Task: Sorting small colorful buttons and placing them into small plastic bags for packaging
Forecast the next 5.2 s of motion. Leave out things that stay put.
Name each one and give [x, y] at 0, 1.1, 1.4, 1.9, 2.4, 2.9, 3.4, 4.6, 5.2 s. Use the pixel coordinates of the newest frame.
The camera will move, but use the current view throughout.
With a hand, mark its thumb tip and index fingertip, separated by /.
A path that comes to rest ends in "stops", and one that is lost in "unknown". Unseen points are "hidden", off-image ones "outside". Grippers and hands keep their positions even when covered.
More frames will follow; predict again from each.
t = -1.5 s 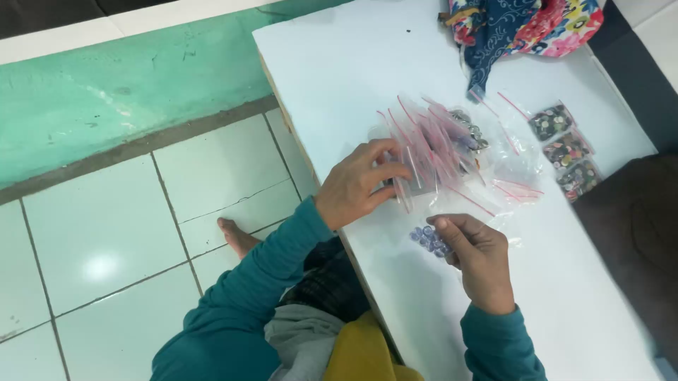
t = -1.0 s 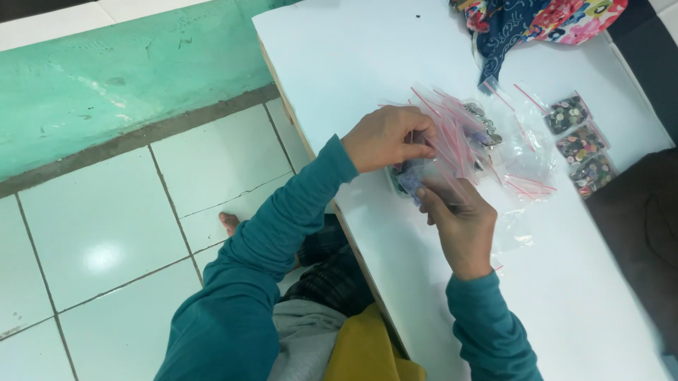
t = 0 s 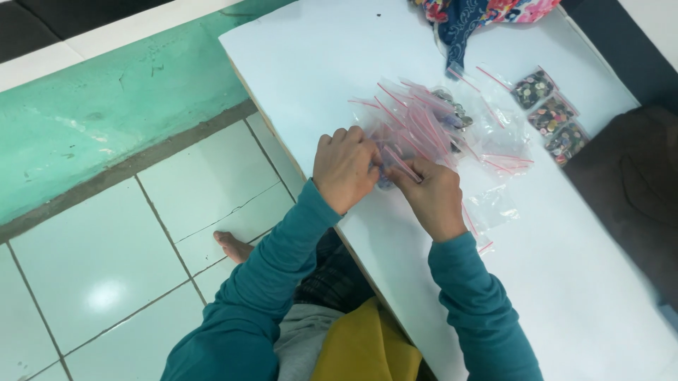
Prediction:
left hand: [374, 169]/[372, 165] outside outside outside outside outside outside outside outside
right hand: [390, 171]/[396, 174] outside outside outside outside outside outside outside outside

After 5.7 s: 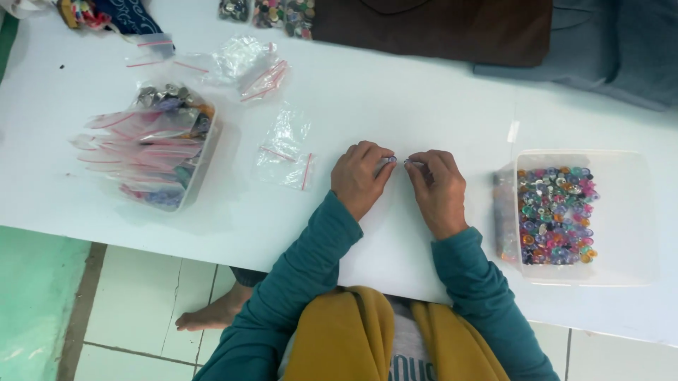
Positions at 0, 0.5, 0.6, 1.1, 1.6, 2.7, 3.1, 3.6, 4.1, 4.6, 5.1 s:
translucent purple button: hidden hidden hidden hidden hidden [553, 214] [389, 181] [388, 176] stops
translucent purple button: hidden hidden hidden hidden hidden [556, 211] [423, 190] [404, 180] [402, 180] [398, 174] [399, 175]
left hand: [393, 164]/[389, 155] [391, 165]/[390, 150] [391, 165]/[391, 150] [469, 176]/[480, 170] [562, 227]/[545, 215] [566, 224]/[561, 206] [397, 185]/[390, 175] [391, 177]/[385, 165] [393, 170]/[388, 154] [395, 169]/[405, 164] [538, 220]/[546, 217]
right hand: [411, 166]/[415, 159] [406, 164]/[409, 154] [407, 165]/[410, 153] [496, 224]/[499, 211] [581, 225]/[576, 213] [572, 213]/[575, 206] [431, 190]/[431, 183] [406, 174]/[405, 167] [404, 175]/[405, 162] [422, 176]/[418, 166] [560, 235]/[557, 228]

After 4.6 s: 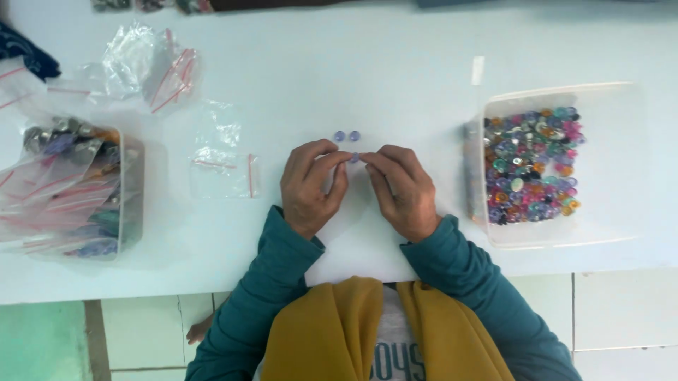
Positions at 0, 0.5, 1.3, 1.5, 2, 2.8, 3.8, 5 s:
translucent purple button: hidden hidden hidden hidden [421, 203] [334, 187] stops
translucent purple button: hidden hidden hidden hidden [433, 200] [352, 187] stops
left hand: [341, 162]/[350, 154] [514, 185]/[522, 181] [503, 174]/[502, 177] [513, 173]/[515, 170] [429, 211]/[418, 195] [338, 191]/[328, 178] [502, 177]/[498, 173] [483, 204]/[482, 192]
right hand: [372, 163]/[364, 154] [541, 198]/[537, 192] [523, 201]/[517, 177] [533, 191]/[532, 175] [431, 211]/[432, 198] [353, 190]/[345, 184] [521, 176]/[522, 164] [523, 175]/[536, 167]

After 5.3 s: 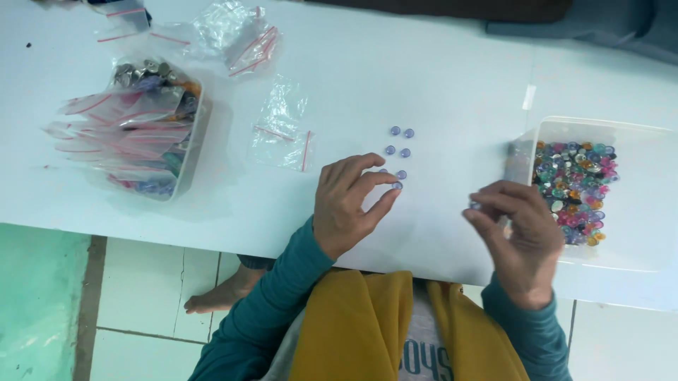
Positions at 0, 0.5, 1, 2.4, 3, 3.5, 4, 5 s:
translucent purple button: [396, 186] [377, 191] stops
translucent purple button: [475, 205] [397, 192] stops
translucent purple button: hidden hidden hidden hidden [503, 146] [393, 114] [395, 114] [399, 114]
translucent purple button: hidden hidden hidden hidden [550, 148] [416, 120] [406, 115] [412, 118]
left hand: [396, 188]/[392, 181] [378, 194]/[372, 185] [394, 194]/[391, 183] [529, 179]/[523, 189] [502, 148]/[495, 136] [394, 119]/[391, 110] [396, 119]/[391, 110] [297, 174]/[288, 152]
right hand: [467, 214]/[477, 202] [393, 194]/[400, 184] [405, 206]/[410, 194] [559, 190]/[548, 181] [549, 152]/[556, 146] [419, 122]/[420, 113] [409, 120]/[412, 110] [301, 157]/[297, 156]

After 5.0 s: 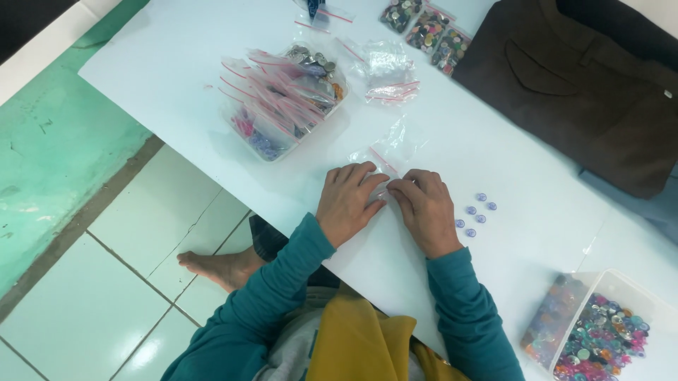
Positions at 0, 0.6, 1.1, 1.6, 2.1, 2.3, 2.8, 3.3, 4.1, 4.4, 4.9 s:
small clear zip bag with red seal: [379, 183] [499, 174] [500, 179] [488, 186] [488, 182] [488, 182] [488, 187] stops
translucent purple button: [470, 210] [470, 210] [470, 210] [470, 210] [470, 210] [470, 210] [470, 210] [470, 210] [470, 210] [478, 207] [492, 202]
translucent purple button: [481, 197] [481, 197] [481, 197] [481, 197] [481, 197] [484, 199] [492, 203] [518, 190] hidden hidden hidden
translucent purple button: [492, 205] [492, 205] [492, 205] [492, 205] [492, 205] [492, 205] [498, 209] [520, 191] hidden hidden hidden
left hand: [382, 200]/[385, 179] [504, 175]/[501, 172] [501, 185]/[492, 182] [498, 213]/[512, 169] [498, 202]/[509, 162] [496, 203]/[507, 163] [496, 208]/[508, 168] stops
right hand: [396, 189]/[392, 187] [537, 188]/[536, 178] [501, 187]/[516, 179] [498, 190]/[500, 202] [533, 187]/[534, 184] [502, 208]/[509, 198] [488, 205]/[491, 198] [515, 193]/[522, 181] [493, 218]/[499, 206] [478, 220]/[483, 218] [488, 216]/[493, 211]

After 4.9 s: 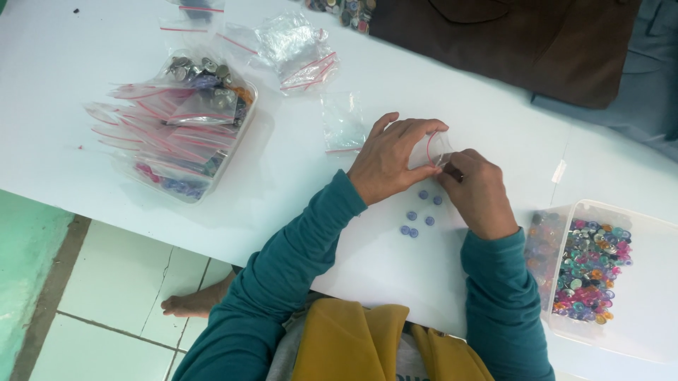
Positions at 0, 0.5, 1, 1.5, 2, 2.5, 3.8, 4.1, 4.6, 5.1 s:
small clear zip bag with red seal: [428, 150] [429, 152] [428, 153] [428, 149] [428, 150] [430, 152] [431, 155] [431, 156] [437, 166] [445, 186]
translucent purple button: [443, 176] [450, 157] [450, 159] hidden hidden hidden hidden hidden hidden hidden
translucent purple button: [423, 195] [423, 195] [423, 195] [423, 195] [422, 195] [458, 168] hidden hidden hidden hidden
translucent purple button: [438, 200] [438, 200] [438, 200] [438, 200] [449, 185] [462, 168] hidden hidden hidden hidden
translucent purple button: [411, 215] [411, 215] [411, 215] [411, 215] [411, 215] [411, 215] [411, 215] [410, 215] [438, 200] [457, 192]
translucent purple button: [429, 220] [429, 220] [429, 220] [429, 220] [429, 220] [429, 220] [429, 220] [425, 221] [439, 201] [459, 192]
left hand: [441, 171]/[444, 126] [440, 171]/[445, 129] [439, 172]/[446, 130] [437, 168]/[441, 124] [440, 171]/[442, 125] [439, 172]/[444, 128] [440, 174]/[444, 129] [439, 175]/[445, 130] [441, 183]/[451, 139] [447, 207]/[462, 168]
right hand: [441, 175]/[444, 169] [447, 162]/[448, 149] [448, 162]/[446, 145] [444, 200]/[441, 177] [419, 202]/[414, 189] [461, 172]/[456, 162] [437, 215]/[439, 199] [408, 222]/[409, 204] [434, 203]/[437, 192] [457, 198]/[464, 185]

